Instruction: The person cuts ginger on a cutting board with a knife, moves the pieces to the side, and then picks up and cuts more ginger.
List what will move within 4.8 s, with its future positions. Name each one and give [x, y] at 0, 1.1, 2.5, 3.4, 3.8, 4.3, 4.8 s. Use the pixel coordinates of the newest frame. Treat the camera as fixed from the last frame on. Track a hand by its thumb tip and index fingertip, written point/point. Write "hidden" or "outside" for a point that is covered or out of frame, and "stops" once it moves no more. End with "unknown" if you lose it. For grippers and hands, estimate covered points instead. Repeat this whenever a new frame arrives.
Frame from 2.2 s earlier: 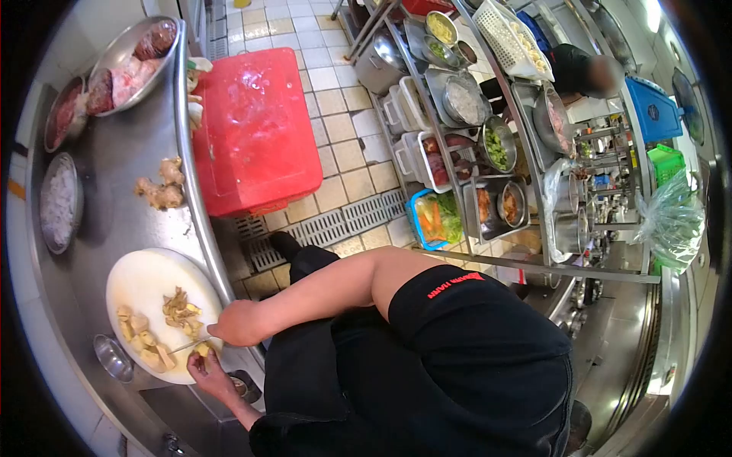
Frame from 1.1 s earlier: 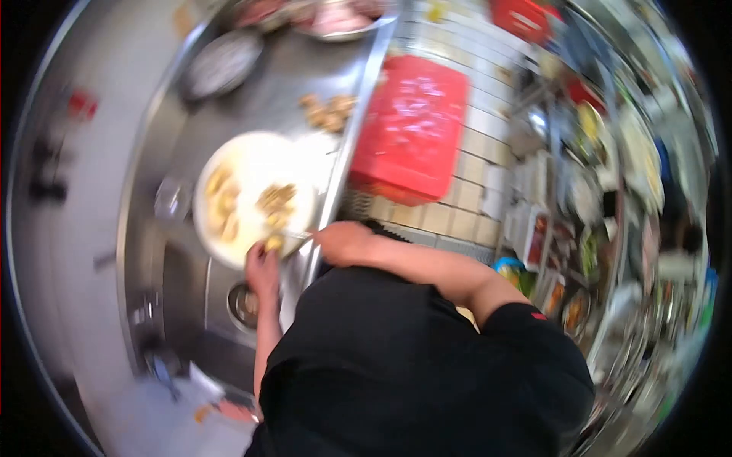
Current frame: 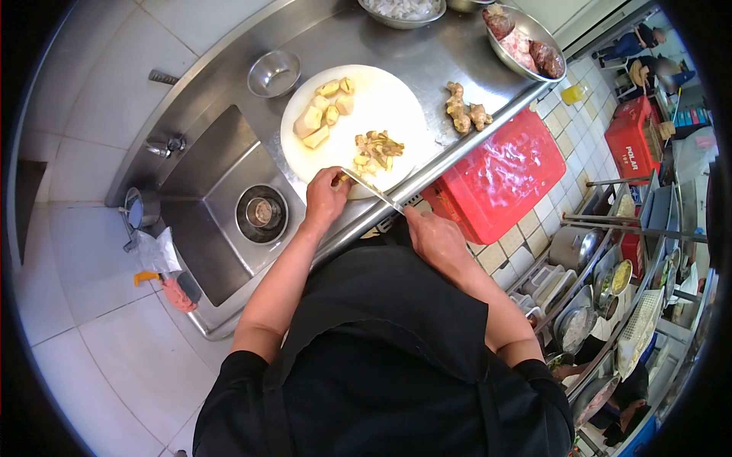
steel cleaver: [373, 190] [372, 182] [365, 174] [382, 185] [407, 185] [414, 176] [426, 160]
small peeled ginger piece: [344, 178] [352, 181] [350, 182] [354, 87] [359, 96] [366, 107] [366, 107]
left hand: [351, 179]/[342, 168] [343, 184]/[344, 174] [351, 188]/[346, 177] [355, 91]/[348, 80] [400, 153]/[395, 125] [370, 147]/[365, 123] [389, 157]/[373, 120]
right hand: [412, 219]/[409, 210] [409, 206]/[410, 202] [397, 198]/[396, 190] [413, 220]/[416, 200] [418, 209]/[430, 195] [445, 213]/[457, 208] [437, 180]/[435, 184]

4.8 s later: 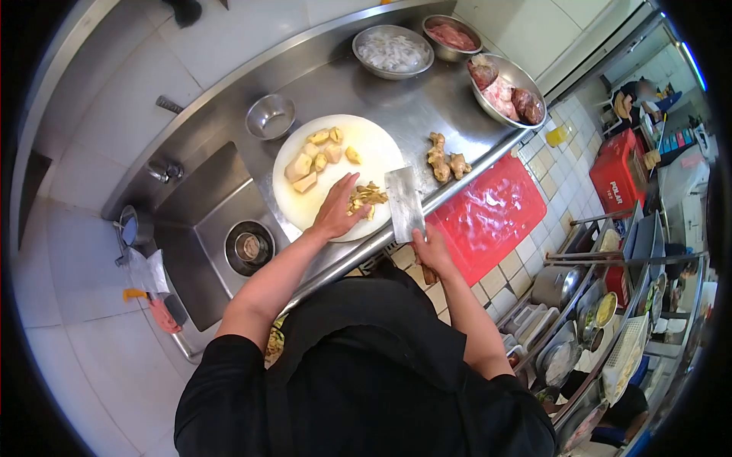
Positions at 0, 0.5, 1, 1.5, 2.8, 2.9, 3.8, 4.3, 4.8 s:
steel cleaver: [405, 208] [360, 229] [337, 248] [263, 340] [505, 291] [505, 302] hidden hidden [476, 318]
pile of ginger peels: [366, 198] [357, 207] [331, 223] [239, 333] hidden hidden hidden hidden hidden
left hand: [370, 205]/[357, 169] [359, 207]/[346, 187] [324, 222]/[311, 210] [232, 335]/[219, 338] [304, 160]/[295, 148] [341, 150]/[332, 135] [454, 163]/[468, 153] [452, 175]/[466, 162] [465, 162]/[456, 145]
right hand: [414, 227]/[413, 230] [363, 241]/[368, 242] [334, 261]/[338, 264] [271, 342]/[275, 335] [494, 310]/[491, 309] [492, 320]/[491, 321] [440, 356]/[441, 357] [453, 339]/[454, 341] [468, 325]/[467, 326]

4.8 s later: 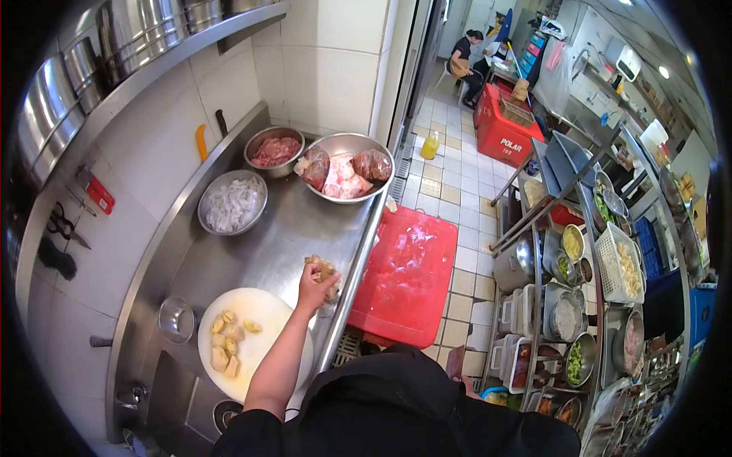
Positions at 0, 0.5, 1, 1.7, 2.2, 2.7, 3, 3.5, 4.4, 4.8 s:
steel cleaver: [455, 363] [449, 368] [443, 373] [318, 365] [301, 370] [300, 369] [299, 367] [293, 361] [288, 369] [287, 369]
branched knobby ginger root: [324, 273] [287, 317] [284, 347] [272, 370] stops
left hand: [338, 274]/[324, 263] [259, 300]/[303, 297] [273, 351]/[289, 327] [281, 387]/[264, 370] [281, 373]/[266, 363] [281, 371]/[266, 364] [282, 369]/[268, 363] stops
right hand: [452, 374]/[454, 374] [447, 381]/[449, 383] [441, 393]/[445, 394] [349, 380]/[347, 371] [336, 382]/[330, 372] [335, 381]/[329, 371] [335, 380]/[337, 375] [320, 370]/[322, 362] [333, 382]/[328, 376] [321, 378]/[320, 375]

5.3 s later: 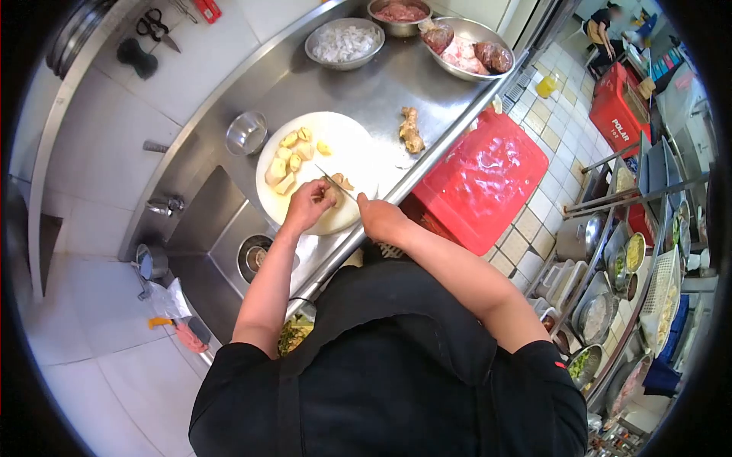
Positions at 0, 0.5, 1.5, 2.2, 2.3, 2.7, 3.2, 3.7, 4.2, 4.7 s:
steel cleaver: [339, 185] [363, 200] [347, 206] [352, 197] [351, 199] [345, 206] [336, 201] [333, 195] [333, 210] [319, 198]
branched knobby ginger root: [332, 195] [331, 194] [326, 204] [322, 208] stops
left hand: [333, 196]/[327, 183] [330, 201]/[326, 188] [329, 208]/[324, 195] [316, 220]/[319, 205] [318, 219]/[320, 205] [326, 212]/[321, 198] [326, 213]/[320, 197] [321, 220]/[314, 211] [323, 214]/[314, 204] [325, 214]/[314, 201]
right hand: [371, 214]/[368, 206] [387, 226]/[390, 220] [386, 231]/[383, 224] [382, 221]/[386, 214] [382, 223]/[386, 215] [378, 228]/[381, 221] [370, 221]/[370, 216] [366, 215]/[365, 209] [369, 229]/[367, 220] [358, 219]/[354, 211]

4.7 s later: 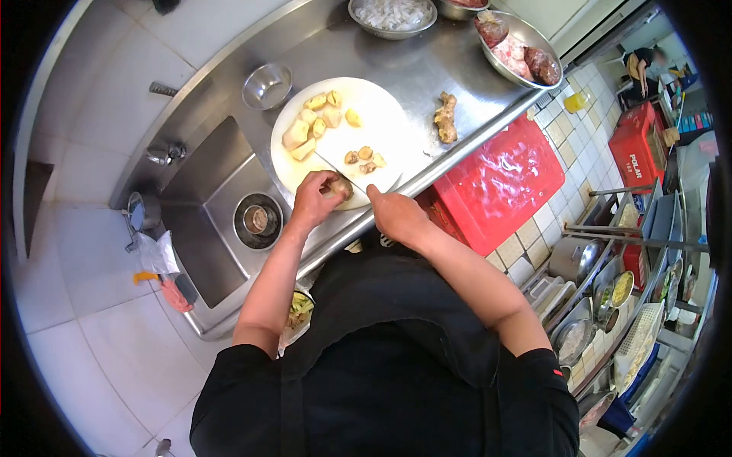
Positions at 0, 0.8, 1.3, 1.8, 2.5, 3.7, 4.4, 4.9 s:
steel cleaver: [343, 175] [364, 191] [359, 193] [358, 193] [358, 174] [348, 194] [343, 186] [338, 180]
branched knobby ginger root: [340, 187] [335, 184] [336, 188] [336, 188] [330, 181] [324, 190] stops
left hand: [344, 192]/[335, 175] [342, 193]/[332, 178] [342, 195]/[329, 174] [343, 194]/[330, 173] [331, 177]/[316, 181] [334, 190]/[322, 176] [335, 188]/[323, 175] [335, 193]/[321, 184]
right hand: [382, 205]/[379, 196] [394, 218]/[397, 211] [395, 220]/[399, 216] [394, 223]/[396, 218] [384, 205]/[389, 199] [394, 223]/[393, 215] [390, 215]/[382, 203] [376, 203]/[374, 198]

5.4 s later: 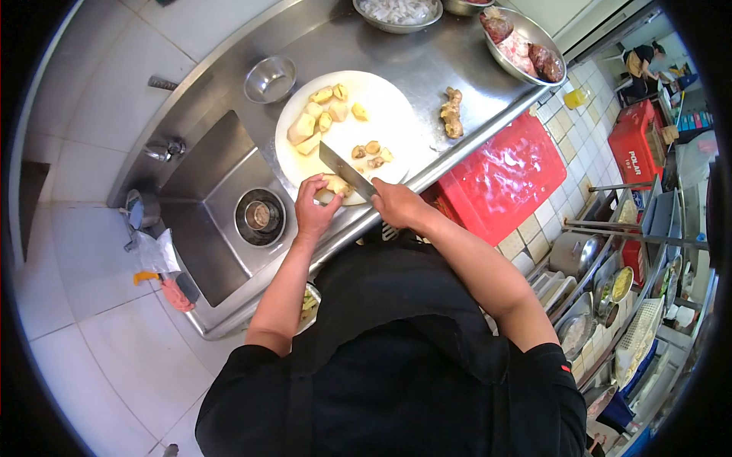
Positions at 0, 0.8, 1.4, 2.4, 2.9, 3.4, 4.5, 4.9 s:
steel cleaver: [347, 173] [354, 187] [361, 173] [345, 175] [353, 168] [347, 179] [357, 165] [355, 185]
right hand: [373, 194]/[376, 188] [398, 214]/[394, 207] [392, 201]/[391, 193] [391, 202]/[386, 195] [385, 195]/[386, 187] [395, 205]/[388, 196] [384, 198]/[389, 191] [392, 212]/[392, 206]

